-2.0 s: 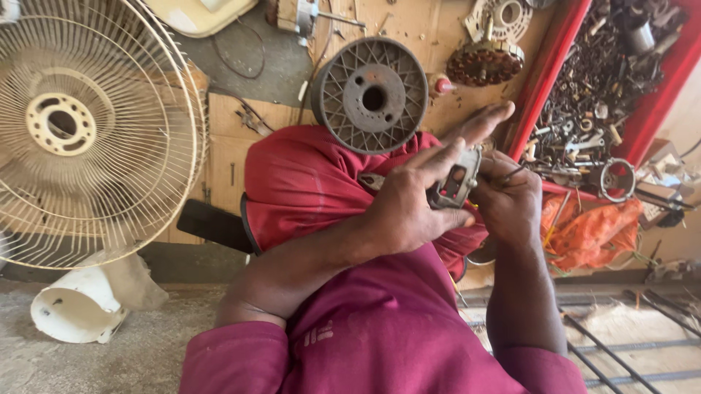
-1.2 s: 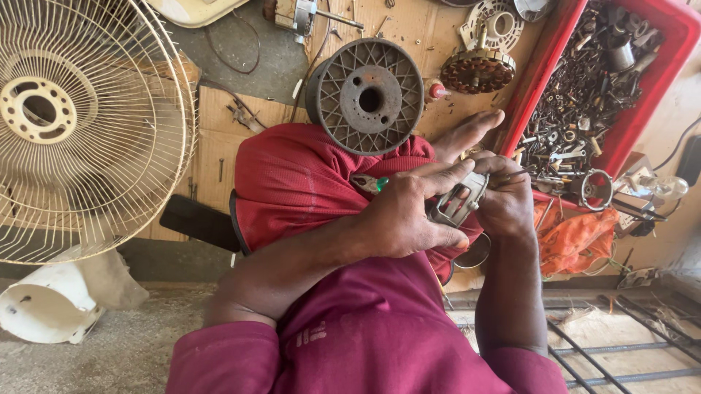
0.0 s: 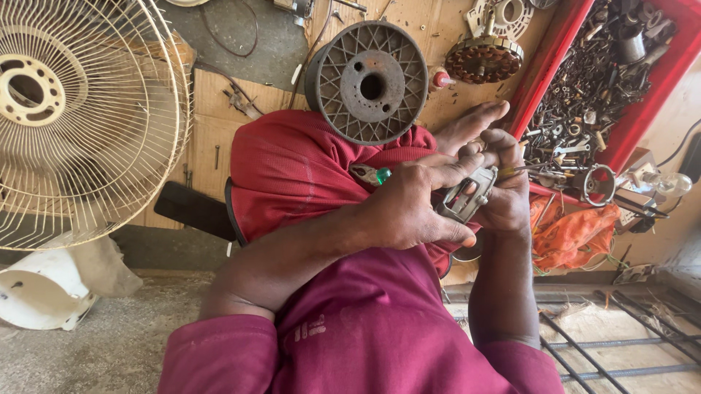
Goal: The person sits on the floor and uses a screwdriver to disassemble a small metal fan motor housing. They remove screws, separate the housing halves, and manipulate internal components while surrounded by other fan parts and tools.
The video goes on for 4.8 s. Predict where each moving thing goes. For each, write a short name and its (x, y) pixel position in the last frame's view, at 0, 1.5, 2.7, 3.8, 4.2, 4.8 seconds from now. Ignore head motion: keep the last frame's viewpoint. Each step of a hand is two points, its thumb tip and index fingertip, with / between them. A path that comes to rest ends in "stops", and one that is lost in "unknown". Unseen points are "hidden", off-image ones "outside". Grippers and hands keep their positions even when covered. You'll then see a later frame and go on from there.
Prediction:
round silver motor housing: (468, 195) (456, 193) (432, 180) (422, 181) stops
small yellow-handled screwdriver: (508, 172) (490, 174) (466, 164) (463, 171) (454, 178) (453, 174)
left hand: (468, 244)/(484, 154) (441, 209)/(465, 153) (427, 173)/(437, 145) (414, 178)/(431, 146) (419, 185)/(437, 149) (425, 176)/(438, 147)
right hand: (472, 189)/(489, 132) (455, 188)/(459, 162) (432, 174)/(439, 157) (434, 188)/(451, 157) (430, 188)/(438, 168) (429, 181)/(435, 166)

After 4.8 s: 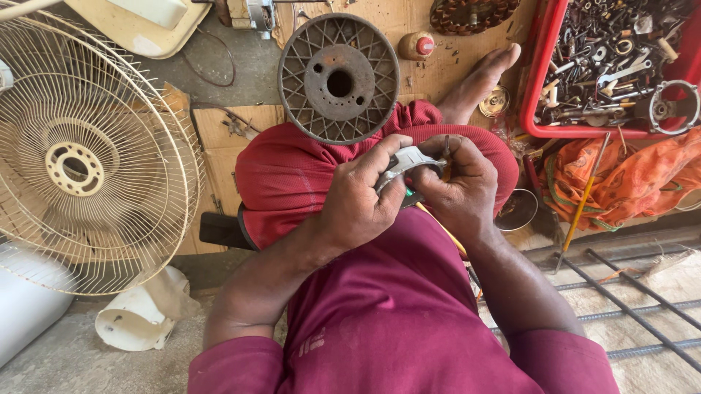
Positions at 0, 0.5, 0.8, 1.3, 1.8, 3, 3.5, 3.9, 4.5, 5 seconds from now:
round silver motor housing: (410, 171) (403, 164) (359, 132) stops
small yellow-handled screwdriver: (445, 153) (445, 149) (521, 90) hidden hidden hidden hidden hidden hidden hidden
long screwdriver with green handle and yellow shaft: (434, 220) (434, 220) (434, 220) (417, 208) (557, 209) (508, 59) (483, 69) (475, 65) (463, 49) (466, 59)
left hand: (402, 169)/(406, 135) (395, 156)/(403, 128) (352, 115)/(364, 103) (347, 112)/(359, 102) (349, 114)/(364, 108) stops
right hand: (420, 167)/(423, 150) (418, 157)/(425, 135) (509, 109)/(526, 83) (397, 193)/(403, 167) (519, 165)/(517, 125) (512, 121)/(510, 54) (519, 139)/(520, 71) (522, 122)/(522, 49) (513, 121)/(514, 45) (501, 130)/(499, 57)

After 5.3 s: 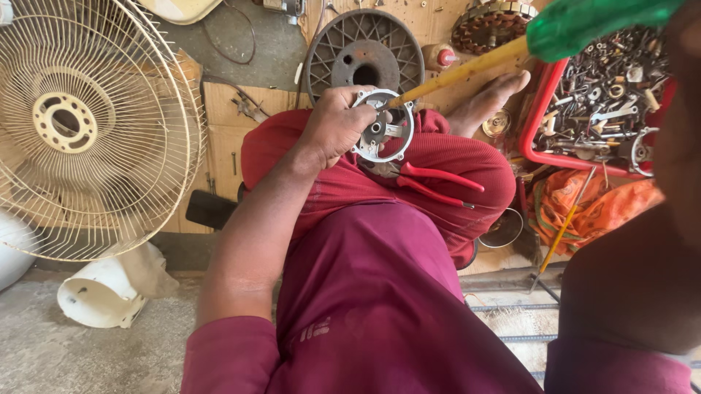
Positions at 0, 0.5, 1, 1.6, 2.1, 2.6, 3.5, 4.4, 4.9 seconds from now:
round silver motor housing: (379, 126) (378, 125) (377, 128) (383, 126) (401, 69) (402, 70) (395, 85) (399, 83) (398, 93)
long screwdriver with green handle and yellow shaft: (515, 49) (499, 22) (598, 29) (438, 243) (424, 240) stops
small metal screw: hidden hidden hidden hidden hidden hidden hidden (581, 81) (563, 137)
left hand: (375, 114)/(394, 99) (374, 112)/(389, 103) (373, 114)/(388, 110) (380, 111)/(400, 100) (397, 53)/(415, 29) (398, 53)/(398, 26) (391, 64)/(378, 44) (389, 68)/(390, 42) (388, 80)/(399, 52)
right hand: (576, 121)/(594, 43) (571, 86)/outside (620, 109)/(644, 22) (431, 221)/(420, 178) (500, 168)/(501, 150) (538, 122)/(535, 118) (573, 60)/(581, 55) (586, 98)/(589, 72) (574, 144)/(573, 127)

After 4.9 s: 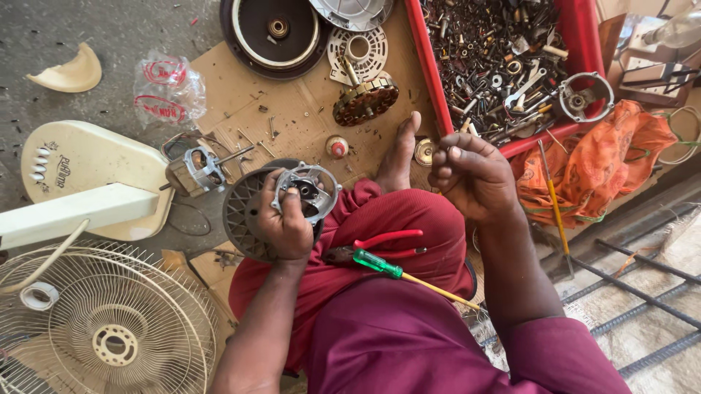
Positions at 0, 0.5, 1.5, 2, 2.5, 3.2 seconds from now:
round silver motor housing: (306, 194) (311, 200) (359, 237) (364, 237) (361, 230) (363, 226)
small metal screw: (447, 151) (448, 183) (429, 195) (427, 196) hidden hidden
left hand: (292, 190)/(288, 168) (296, 195)/(296, 175) (344, 227)/(346, 206) (348, 227)/(349, 204) (353, 227)/(346, 198) (358, 229)/(346, 198)
right hand: (460, 151)/(449, 140) (472, 177)/(449, 179) (443, 199)/(436, 187) (439, 195)/(433, 186) (374, 225)/(365, 218) (370, 216)/(371, 209)

